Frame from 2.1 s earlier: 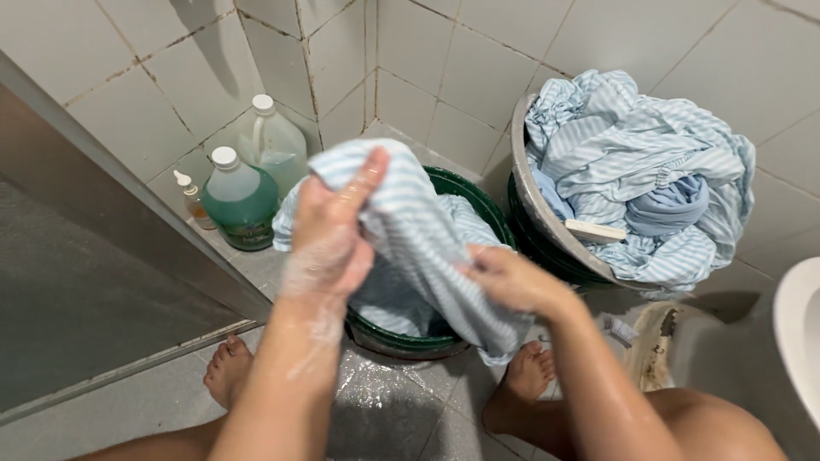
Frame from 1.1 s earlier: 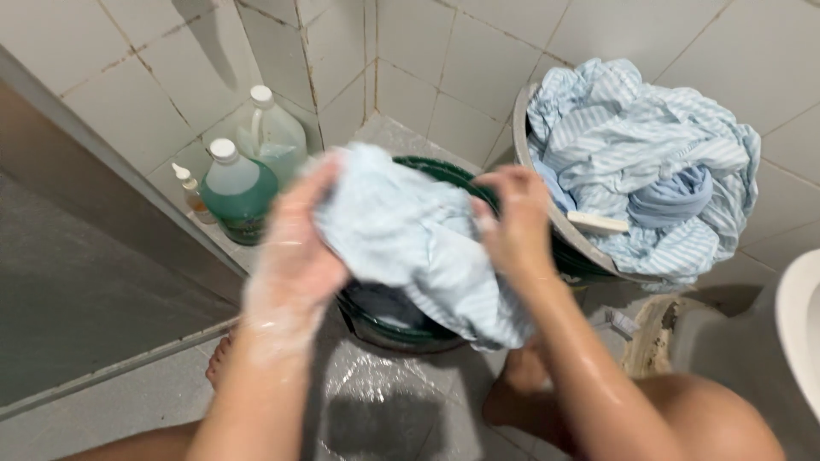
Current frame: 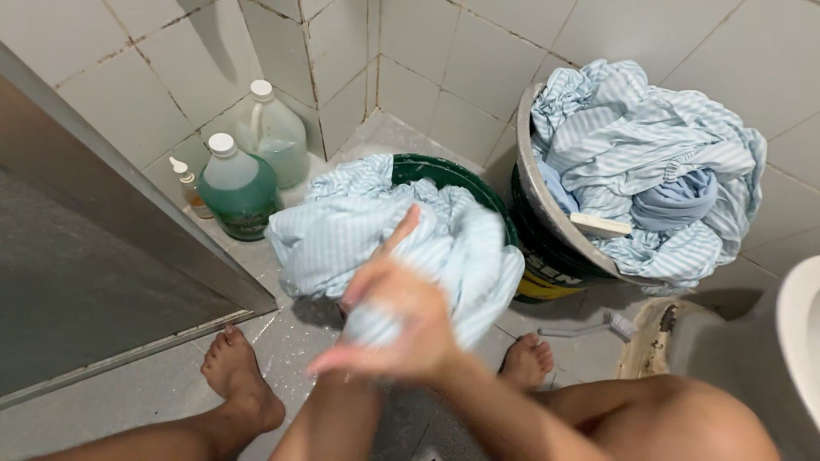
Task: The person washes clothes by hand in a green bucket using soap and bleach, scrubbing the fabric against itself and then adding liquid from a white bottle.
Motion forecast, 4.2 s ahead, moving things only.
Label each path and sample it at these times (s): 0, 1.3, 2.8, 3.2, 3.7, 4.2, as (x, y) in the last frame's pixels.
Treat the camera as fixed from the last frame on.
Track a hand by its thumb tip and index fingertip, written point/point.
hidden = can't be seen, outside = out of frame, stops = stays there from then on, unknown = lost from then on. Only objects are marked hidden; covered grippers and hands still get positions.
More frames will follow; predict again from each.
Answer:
blue and white striped sheet: (404, 250) (414, 248) (396, 233) (390, 235) (388, 232) (397, 227)
left hand: (393, 220)/(414, 222) (378, 211)/(385, 217) (387, 269)/(380, 224) (375, 257)/(387, 240) (371, 231)/(378, 218) (376, 220)/(378, 211)
right hand: (351, 340)/(383, 291) (541, 181)/(534, 193) (433, 305)/(419, 275) (417, 279)/(407, 272) (406, 276)/(401, 274) (407, 271)/(403, 269)

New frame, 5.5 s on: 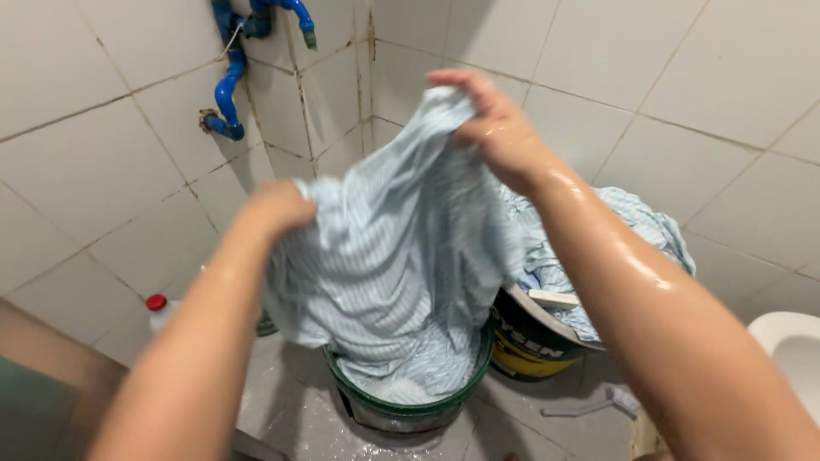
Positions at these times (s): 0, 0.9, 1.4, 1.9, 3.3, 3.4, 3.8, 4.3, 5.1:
blue and white striped sheet: (397, 256) (399, 292) (378, 280) (365, 275) (370, 286) (373, 287) (377, 291) (378, 291) (360, 273)
white soap bar: (553, 300) (542, 258) (414, 388) (427, 374) (422, 304) (455, 276) (498, 256) (513, 267) (540, 287)
left hand: (306, 200)/(294, 195) (400, 206)/(407, 211) (318, 250)/(347, 251) (328, 247)/(360, 248) (405, 309)/(431, 297) (417, 313)/(445, 305) (405, 287)/(430, 268) (417, 331)/(421, 316) (404, 236)/(418, 251)
right hand: (463, 138)/(441, 84) (527, 280)/(522, 261) (386, 382)/(397, 387) (397, 364)/(392, 368) (419, 304)/(422, 284) (435, 284)/(436, 270) (484, 245)/(488, 244) (507, 261)/(497, 253) (370, 275)/(384, 260)

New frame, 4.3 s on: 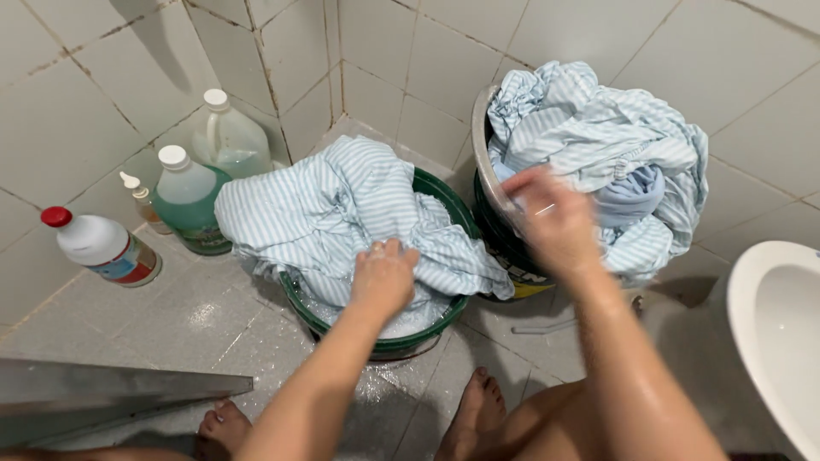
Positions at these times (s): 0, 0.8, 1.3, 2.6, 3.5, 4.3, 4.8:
blue and white striped sheet: (359, 224) (331, 208) (334, 205) (329, 203) (332, 214) (360, 205) (351, 223)
white soap bar: (528, 199) (561, 227) stops
left hand: (406, 271)/(411, 253) (393, 157)/(411, 178) (387, 142)/(416, 156) (348, 149)/(376, 150) (371, 167)/(377, 159) (395, 238)/(368, 217) (312, 126)/(353, 133)
right hand: (527, 194)/(514, 182) (345, 211)/(364, 190) (362, 173)/(386, 173) (318, 198)/(322, 179) (349, 177)/(360, 166) (470, 109)/(449, 114) (384, 160)/(388, 182)

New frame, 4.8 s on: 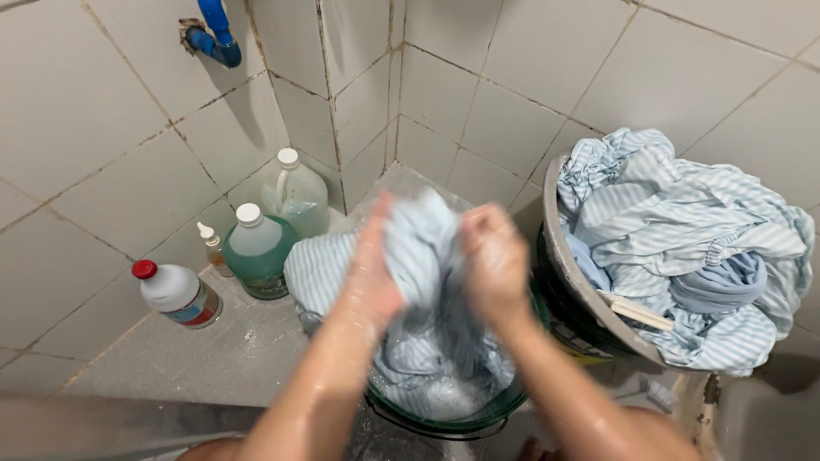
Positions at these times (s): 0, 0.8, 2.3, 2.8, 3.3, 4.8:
blue and white striped sheet: (416, 295) (425, 290) (417, 295) (402, 302) (408, 290) (408, 306)
left hand: (385, 194)/(423, 199) (390, 224)/(389, 212) (401, 237)/(398, 227) (414, 241)/(424, 239) (409, 254)/(418, 252) (390, 326)/(395, 320)
right hand: (458, 234)/(457, 253) (484, 214)/(502, 203) (469, 250)/(480, 231) (410, 278)/(415, 280) (388, 304)/(392, 299) (473, 298)/(488, 265)

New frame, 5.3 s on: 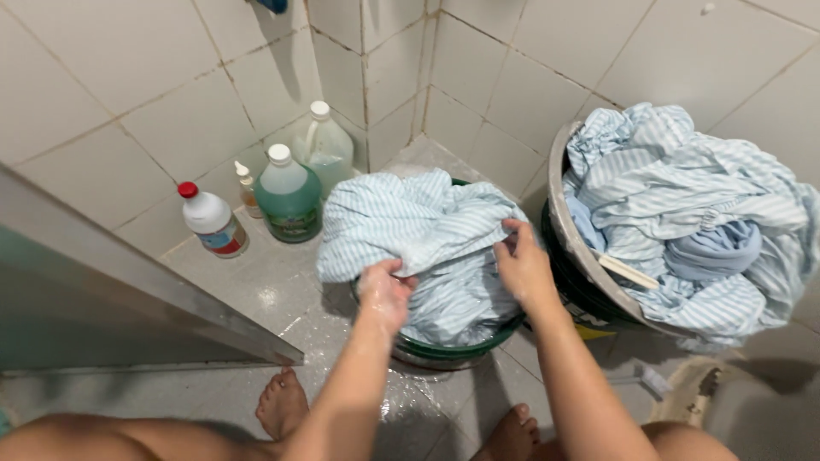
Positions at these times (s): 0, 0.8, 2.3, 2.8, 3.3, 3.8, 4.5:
blue and white striped sheet: (429, 250) (448, 247) (465, 254) (441, 247) (430, 255) (436, 262) (452, 252)
left hand: (396, 259)/(397, 255) (394, 220)/(422, 213) (407, 235)/(408, 203) (461, 214)/(477, 211) (472, 218)/(484, 221) (371, 252)/(375, 218) (421, 245)/(406, 230)
right hand: (492, 250)/(500, 226) (596, 196)/(550, 209) (570, 234)/(568, 231) (534, 234)/(526, 218) (466, 244)/(476, 249) (463, 262)/(472, 257) (466, 250)/(495, 230)

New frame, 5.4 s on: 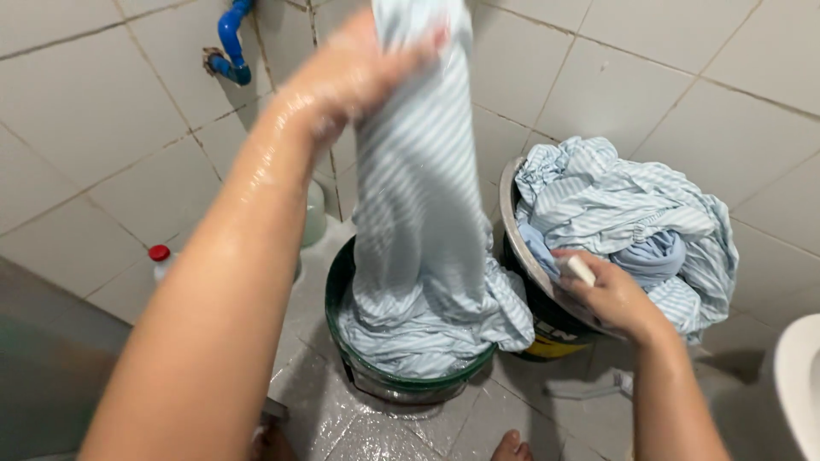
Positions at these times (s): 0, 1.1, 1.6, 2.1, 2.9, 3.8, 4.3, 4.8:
blue and white striped sheet: (423, 230) (390, 233) (402, 239) (401, 252) (400, 263) (407, 259) (394, 276) (399, 266)
white soap bar: (580, 270) hidden (396, 319) (349, 286) (324, 310) (520, 258) stops
left hand: (412, 69)/(403, 48) (340, 224)/(351, 222) (344, 223)/(363, 230) (340, 268)/(375, 266) (347, 289)/(382, 278) (365, 257)/(390, 244) (385, 263)/(407, 260) (365, 271)/(389, 271)
right hand: (552, 286)/(545, 259) (381, 339)/(392, 348) (381, 300)/(373, 323) (357, 296)/(355, 264) (338, 315)/(336, 291) (417, 327)/(418, 294) (342, 332)/(354, 315) (353, 327)/(362, 302)

